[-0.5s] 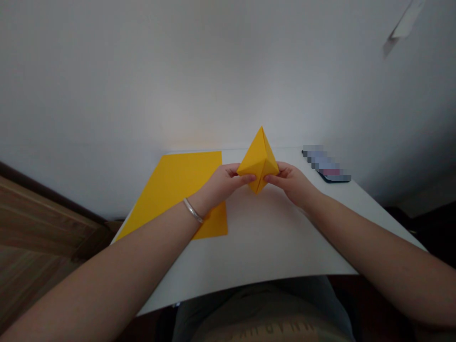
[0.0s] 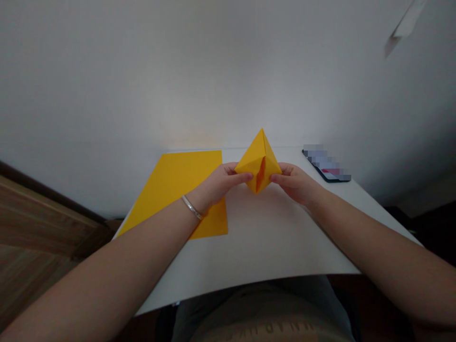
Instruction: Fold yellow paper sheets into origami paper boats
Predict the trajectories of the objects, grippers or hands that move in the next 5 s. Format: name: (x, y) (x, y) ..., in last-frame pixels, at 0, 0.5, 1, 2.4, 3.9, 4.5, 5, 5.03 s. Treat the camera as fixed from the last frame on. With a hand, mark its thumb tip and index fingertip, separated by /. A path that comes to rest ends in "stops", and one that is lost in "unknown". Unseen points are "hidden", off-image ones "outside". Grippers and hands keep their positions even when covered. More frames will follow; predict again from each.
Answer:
yellow origami paper boat: (259, 162) (259, 161) (259, 163) (259, 172) (262, 165) (263, 163) (260, 169) (259, 169)
left hand: (255, 176)/(255, 177) (256, 177)/(256, 176) (254, 178)/(256, 174) (239, 161)/(241, 152) (235, 169)/(241, 162) (254, 181)/(255, 161) (239, 170)/(244, 170) (238, 169)/(243, 170)
right hand: (269, 178)/(260, 175) (265, 177)/(259, 173) (266, 180)/(259, 175) (265, 183)/(264, 182) (281, 168)/(276, 168) (270, 175)/(266, 174) (278, 173)/(269, 165) (280, 173)/(270, 165)

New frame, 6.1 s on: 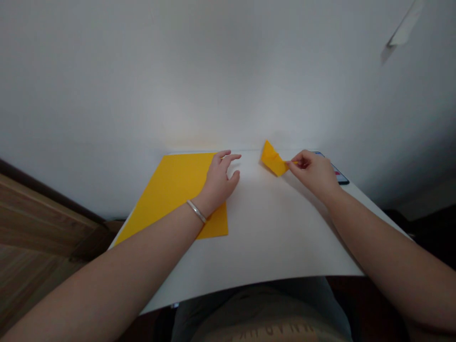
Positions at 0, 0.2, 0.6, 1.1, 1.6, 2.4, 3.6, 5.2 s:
yellow origami paper boat: (274, 161) (292, 155) (299, 156) (298, 157) (296, 156) (301, 152) stops
yellow paper sheet: (179, 190) (179, 190) (179, 190) (179, 190) (179, 190) (179, 190) (191, 186) (227, 194)
left hand: (236, 171)/(239, 158) (235, 172)/(239, 161) (233, 174)/(238, 165) (233, 175)/(239, 167) (235, 174)/(241, 166) (239, 172)/(245, 167) (242, 168)/(248, 166) (237, 178)/(234, 164)
right hand: (289, 164)/(293, 165) (303, 159)/(307, 159) (314, 160)/(318, 161) (313, 162)/(319, 163) (305, 158)/(312, 148) (235, 226)/(230, 225) (235, 209)/(233, 214) (273, 198)/(271, 199)

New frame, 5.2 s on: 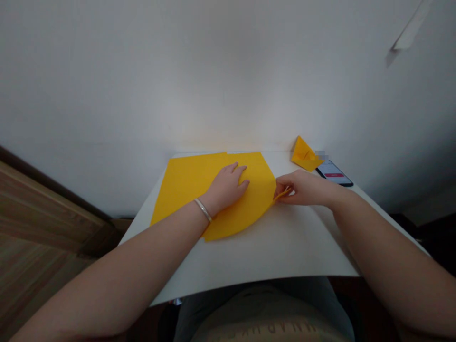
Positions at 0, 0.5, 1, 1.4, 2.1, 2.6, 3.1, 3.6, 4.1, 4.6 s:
yellow paper sheet: (237, 195) (247, 188) (256, 186) (261, 181) (262, 178) (263, 177) (267, 187) (271, 192) stops
stack of yellow paper sheets: (180, 190) (202, 192) (202, 192) (202, 192) (202, 192) (202, 192) (205, 191) stops
left hand: (247, 180)/(244, 167) (243, 180)/(233, 168) (240, 182)/(232, 170) (241, 185)/(244, 169) (243, 183)/(236, 169) (244, 178)/(240, 168) (239, 176)/(234, 167) (245, 175)/(238, 173) (252, 181)/(246, 168) (252, 181)/(248, 167)
right hand: (281, 199)/(279, 200) (290, 202)/(291, 199) (288, 190)/(290, 190) (286, 180)/(289, 179) (289, 178)/(289, 169) (265, 183)/(263, 171) (269, 197)/(266, 180) (271, 200)/(267, 187) (272, 203)/(270, 190) (271, 199)/(272, 192)

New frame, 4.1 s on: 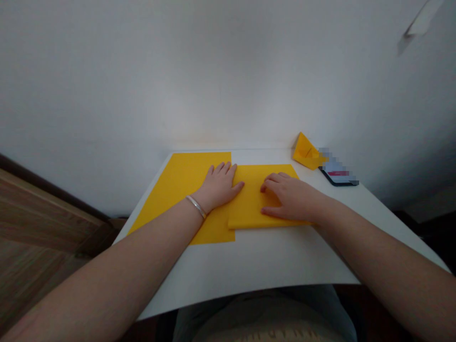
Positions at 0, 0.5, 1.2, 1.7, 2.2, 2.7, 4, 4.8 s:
left hand: (242, 182)/(236, 166) (242, 182)/(238, 166) (245, 178)/(244, 154) (236, 166)/(238, 149) (234, 164)/(238, 158) (234, 167)/(242, 164) (240, 170)/(244, 161) (234, 169)/(238, 163)
right hand: (262, 209)/(262, 193) (262, 203)/(264, 195) (259, 207)/(261, 193) (260, 206)/(262, 196) (262, 200)/(264, 202) (256, 203)/(259, 200) (263, 170)/(264, 167) (279, 171)/(278, 170)

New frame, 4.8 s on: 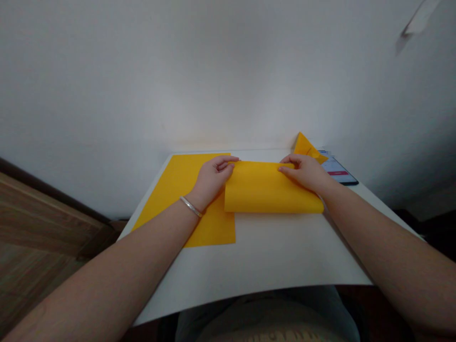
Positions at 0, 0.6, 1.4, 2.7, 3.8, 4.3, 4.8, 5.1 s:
left hand: (234, 167)/(239, 161) (235, 166)/(238, 161) (238, 169)/(241, 163) (225, 171)/(231, 169) (242, 185)/(232, 180) (248, 188)/(231, 182) (246, 188)/(236, 179) (246, 187)/(249, 183)
right hand: (280, 169)/(279, 168) (280, 164)/(280, 165) (281, 164)/(278, 160) (286, 166)/(282, 167) (272, 182)/(276, 172) (270, 186)/(277, 174) (270, 189)/(275, 175) (269, 188)/(266, 179)

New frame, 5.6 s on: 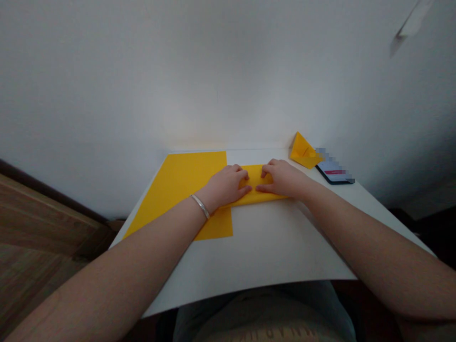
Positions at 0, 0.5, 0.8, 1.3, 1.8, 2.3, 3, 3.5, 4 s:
left hand: (250, 187)/(247, 181) (251, 188)/(247, 181) (254, 193)/(247, 181) (257, 198)/(247, 181) (256, 201)/(247, 180) (257, 205)/(247, 181) (258, 204)/(260, 180) stops
right hand: (257, 188)/(262, 178) (256, 186)/(264, 178) (257, 192)/(263, 179) (257, 196)/(263, 179) (260, 199)/(262, 178) (260, 203)/(263, 179) (260, 203)/(263, 179) (259, 203)/(250, 182) (266, 204)/(261, 178)

